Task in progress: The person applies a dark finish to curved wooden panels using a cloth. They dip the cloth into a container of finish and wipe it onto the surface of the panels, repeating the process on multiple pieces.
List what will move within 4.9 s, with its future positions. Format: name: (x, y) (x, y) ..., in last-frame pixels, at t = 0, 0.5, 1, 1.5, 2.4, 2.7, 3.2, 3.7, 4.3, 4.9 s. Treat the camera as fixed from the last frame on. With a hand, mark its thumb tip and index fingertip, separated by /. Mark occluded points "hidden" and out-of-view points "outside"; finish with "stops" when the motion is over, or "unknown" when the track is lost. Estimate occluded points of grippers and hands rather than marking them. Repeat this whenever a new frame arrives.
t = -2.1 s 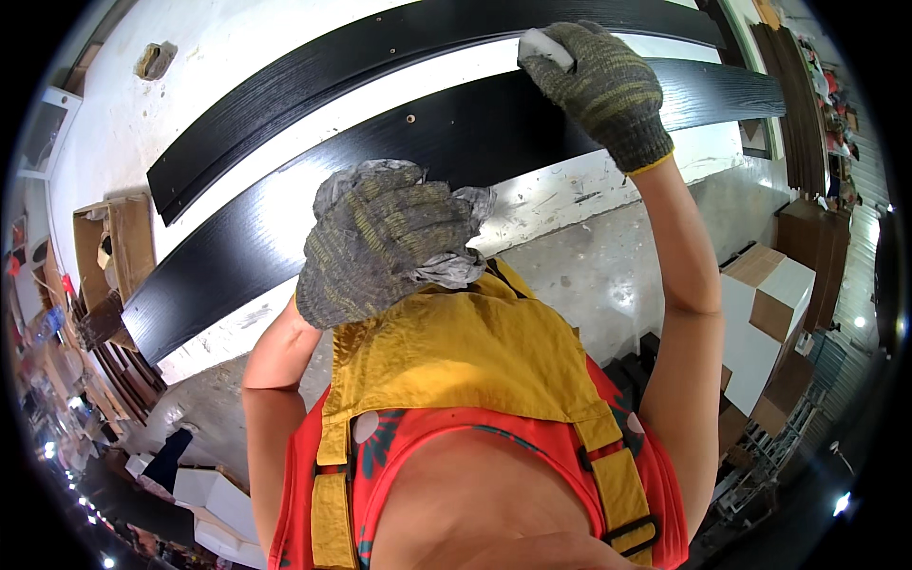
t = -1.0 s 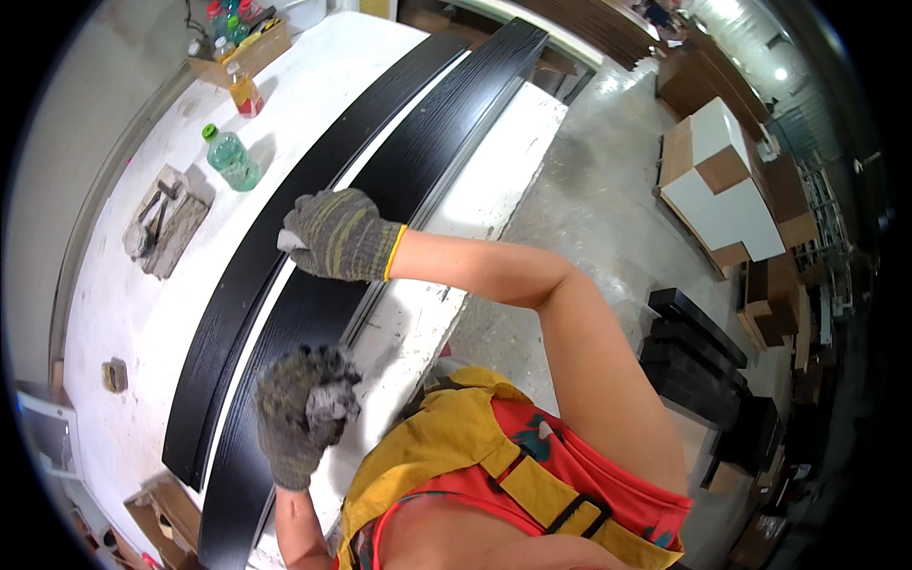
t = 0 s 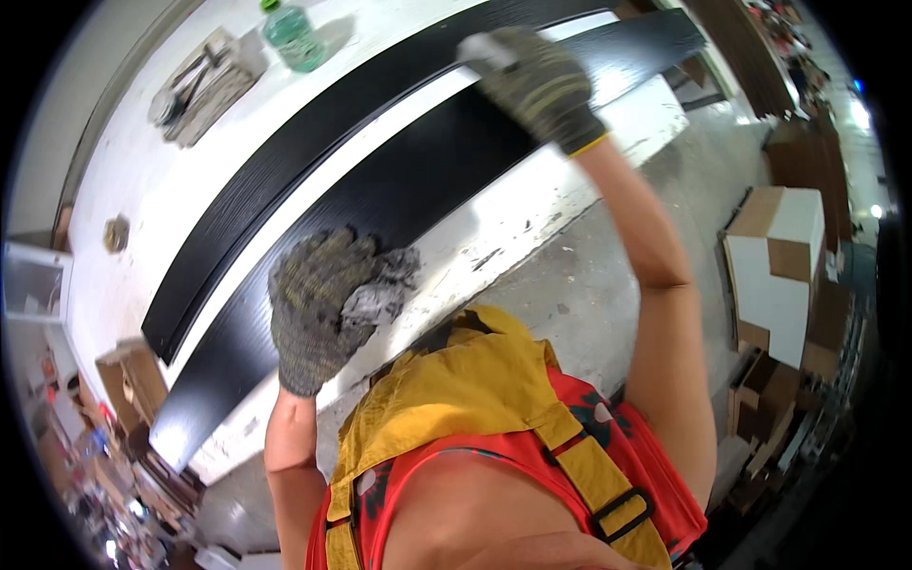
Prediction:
crumpled gray rag: (379, 292) (375, 301) (504, 189) (511, 186) (525, 180) (525, 180) (532, 171) (550, 153) (480, 212) (484, 209)
small black-stained applicator pad: (484, 51) (571, 18) (634, 5) (692, 5) (655, 15) (666, 12) (667, 8) outside (556, 27) (517, 23)
left hand: (378, 310)/(372, 258) (378, 312)/(366, 272) (517, 211)/(485, 158) (508, 187)/(485, 148) (515, 180)/(506, 152) (516, 182)/(506, 148) (527, 186)/(516, 136) (551, 167)/(537, 130) (476, 226)/(457, 191) (489, 218)/(474, 182)
right hand: (466, 63)/(482, 46) (559, 23)/(568, 13) (627, 6)/(635, 1) (687, 2)/(689, 5) (652, 15)/(658, 5) (658, 13)/(663, 7) (672, 16)/(664, 5) (649, 9)/outside (566, 23)/outside (548, 42)/(476, 5)

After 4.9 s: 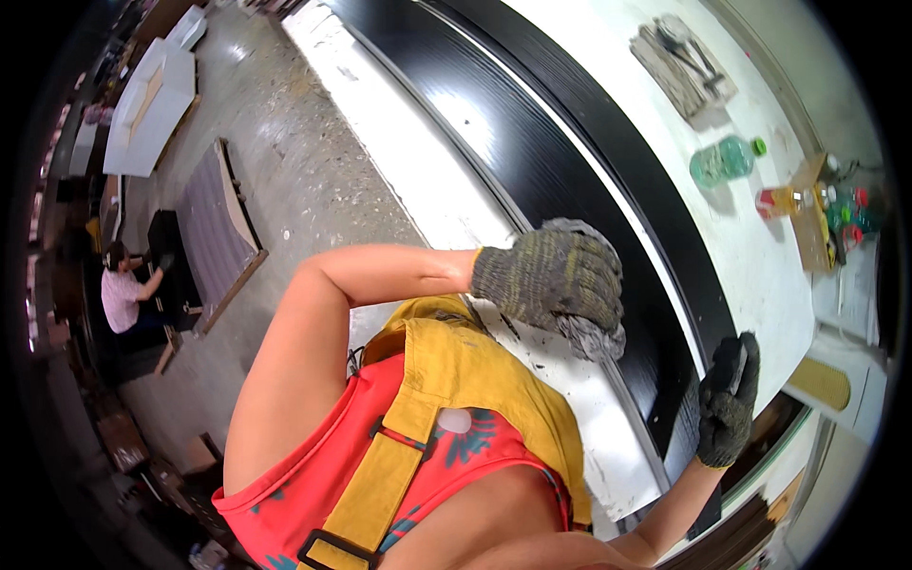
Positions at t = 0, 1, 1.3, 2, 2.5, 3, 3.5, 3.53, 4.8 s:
crumpled gray rag: (590, 332) (351, 225) (284, 227) (250, 168) (264, 81) (287, 19) (289, 19) (288, 20) (303, 8)
small black-stained applicator pad: (730, 366) (547, 91) (407, 81) (246, 107) (283, 39) outside outside (300, 1) outside
left hand: (581, 336)/(615, 325) (338, 190)/(349, 168) (265, 194)/(279, 180) (242, 134)/(248, 117) (275, 48)/(291, 37) (292, 2)/outside (294, 5)/outside (294, 7)/outside outside
right hand: (716, 391)/(745, 333) (530, 83)/(537, 85) (340, 58)/(356, 52) (239, 125)/(253, 96) (287, 56)/(291, 26) (333, 4)/outside outside outside outside

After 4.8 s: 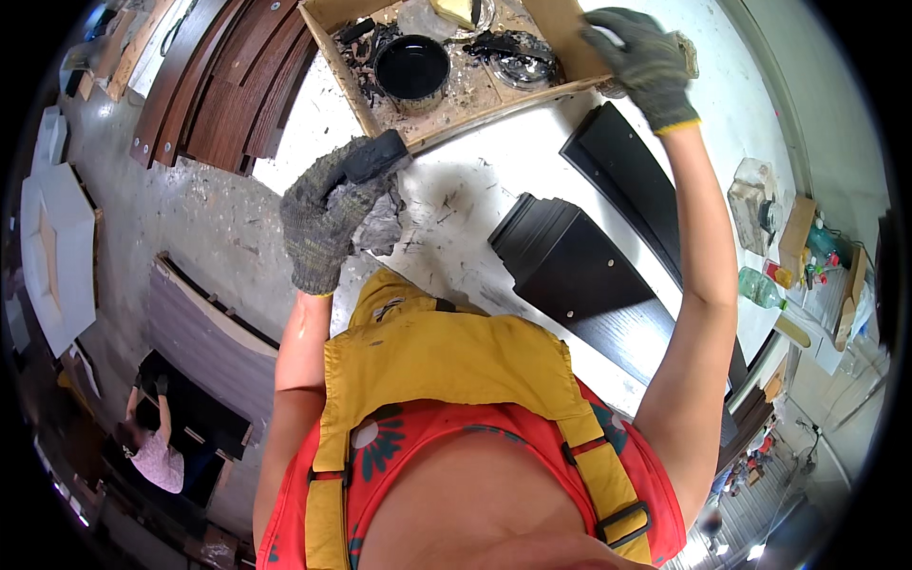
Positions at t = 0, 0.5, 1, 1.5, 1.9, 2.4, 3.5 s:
crumpled gray rag: (378, 224) (378, 224) (377, 217) (388, 216) (382, 217) (381, 202) (385, 175)
small black-stained applicator pad: (376, 155) (377, 154) (378, 149) (396, 141) (389, 142) (389, 137) (386, 101)
stained brown cut-off plastic bottle: (681, 57) (649, 65) stops
black-coated metal spatula: hidden hidden hidden (473, 48) (458, 64) (433, 68) (448, 66)
left hand: (376, 182)/(359, 148) (375, 183)/(360, 145) (375, 180)/(362, 143) (379, 173)/(374, 136) (374, 177)/(368, 138) (379, 166)/(370, 132) (389, 134)/(369, 100)
right hand: (587, 31)/(589, 14) (549, 55)/(546, 45) (548, 40)/(553, 34) (510, 59)/(491, 40) (485, 69)/(482, 50) (448, 61)/(450, 47) (474, 78)/(475, 60)

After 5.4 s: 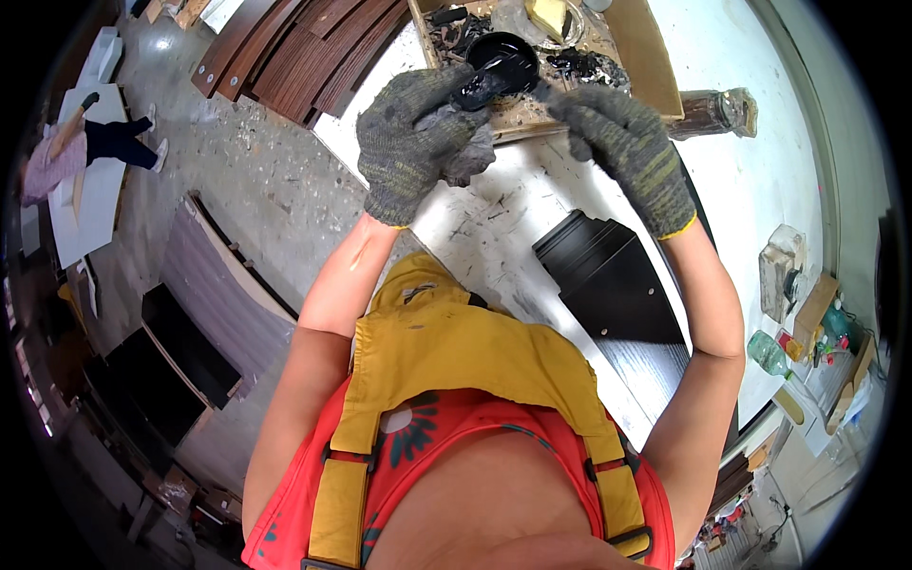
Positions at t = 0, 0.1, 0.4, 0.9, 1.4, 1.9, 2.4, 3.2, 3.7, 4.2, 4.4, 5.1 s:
crumpled gray rag: (469, 155) (468, 160) (468, 167) (475, 164) (481, 158) (483, 161) (481, 164) (483, 152) (477, 143) (471, 133) (474, 135) (467, 142)
black-coated metal spatula: (530, 84) (560, 62) (523, 82) (551, 76) (529, 103) (530, 115) (551, 103) (528, 105) (568, 83) (542, 89) (542, 89) (560, 71)
left hand: (476, 119)/(468, 74) (477, 122)/(466, 78) (476, 115)/(476, 85) (480, 124)/(467, 79) (481, 124)/(477, 77) (483, 122)/(479, 74) (485, 125)/(481, 78) (489, 119)/(481, 74) (487, 111)/(476, 71) (487, 97)/(466, 60) (495, 100)/(475, 60) (484, 104)/(469, 63)
right hand: (573, 139)/(559, 104) (591, 124)/(582, 83) (615, 136)/(569, 89) (585, 123)/(575, 98) (575, 162)/(554, 117) (583, 164)/(556, 121) (597, 154)/(574, 119) (573, 153)/(561, 116) (609, 151)/(591, 115) (588, 137)/(574, 110) (584, 132)/(580, 107) (599, 122)/(584, 92)

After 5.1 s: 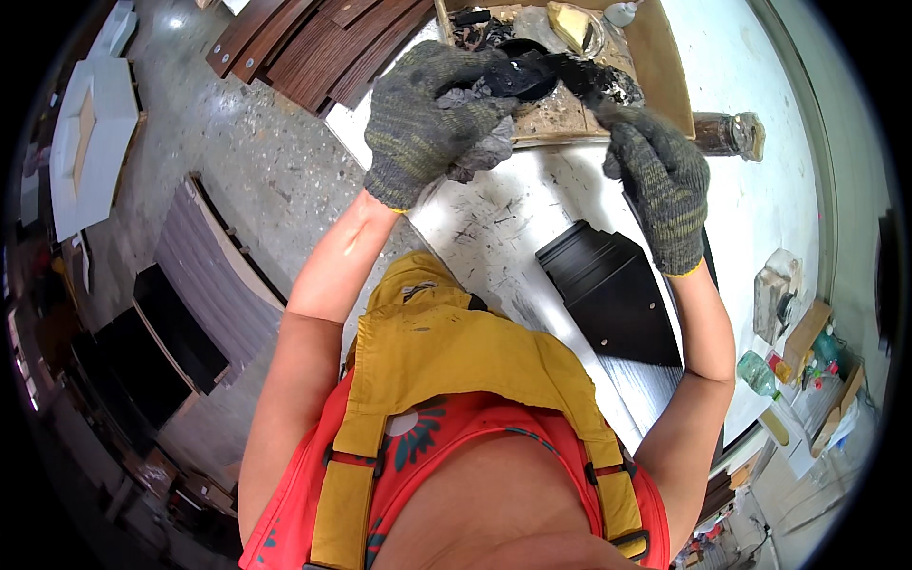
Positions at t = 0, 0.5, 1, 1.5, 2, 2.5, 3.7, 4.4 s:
crumpled gray rag: (484, 145) (488, 145) (496, 162) (478, 150) stops
small black-stained applicator pad: (514, 76) (510, 88) (520, 92) (508, 80) (497, 91) (499, 89) (510, 91) (509, 94)
black-coated metal spatula: (581, 83) (552, 122) (560, 117) (584, 99) (574, 82) (578, 100) (563, 126) (582, 114)
left hand: (504, 109)/(493, 67) (501, 122)/(491, 80) (512, 122)/(498, 76) (482, 109)/(477, 78) (483, 126)/(475, 81) (489, 120)/(481, 76) (486, 128)/(485, 76) (481, 128)/(484, 88)
right hand: (615, 136)/(603, 105) (587, 175)/(574, 140) (594, 140)/(582, 134) (603, 156)/(593, 126) (602, 121)/(584, 104) (608, 164)/(588, 127) (607, 154)/(594, 136) (616, 164)/(606, 133)

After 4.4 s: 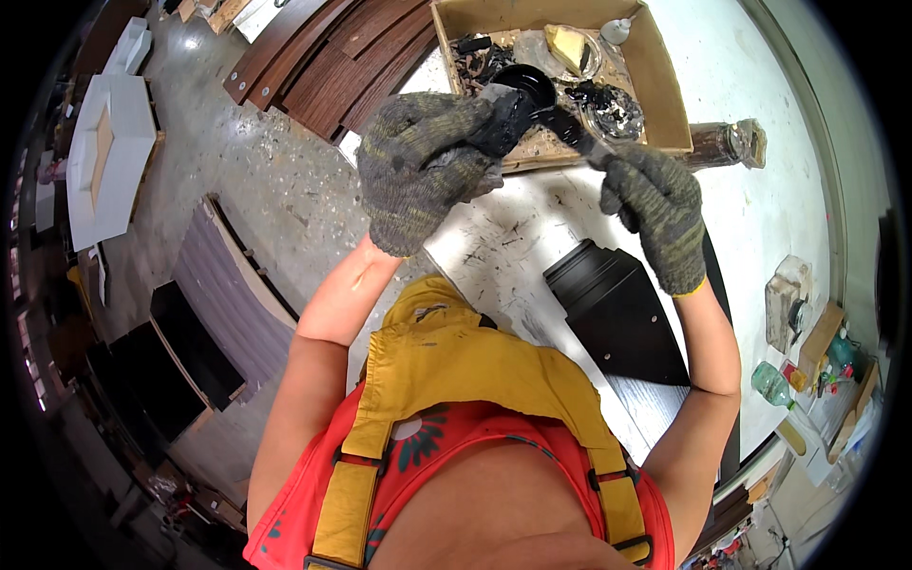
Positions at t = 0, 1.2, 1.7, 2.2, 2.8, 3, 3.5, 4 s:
crumpled gray rag: (482, 177) (488, 194) (486, 195) (491, 200) (492, 197) (492, 196) (490, 193) (497, 198)
black-coated metal spatula: (574, 135) (552, 135) (561, 120) (572, 108) (543, 147) (566, 128) (592, 106) (574, 129)
left hand: (479, 154)/(480, 116) (496, 155)/(488, 114) (487, 149)/(481, 109) (484, 141)/(497, 115) (489, 149)/(488, 115) (497, 156)/(491, 117) (491, 155)/(482, 119) (504, 156)/(493, 115)
right hand: (610, 182)/(598, 152) (593, 163)/(581, 144) (599, 159)/(581, 131) (610, 162)/(594, 127) (597, 174)/(587, 143) (606, 151)/(590, 135) (622, 149)/(611, 126) (611, 168)/(596, 140)

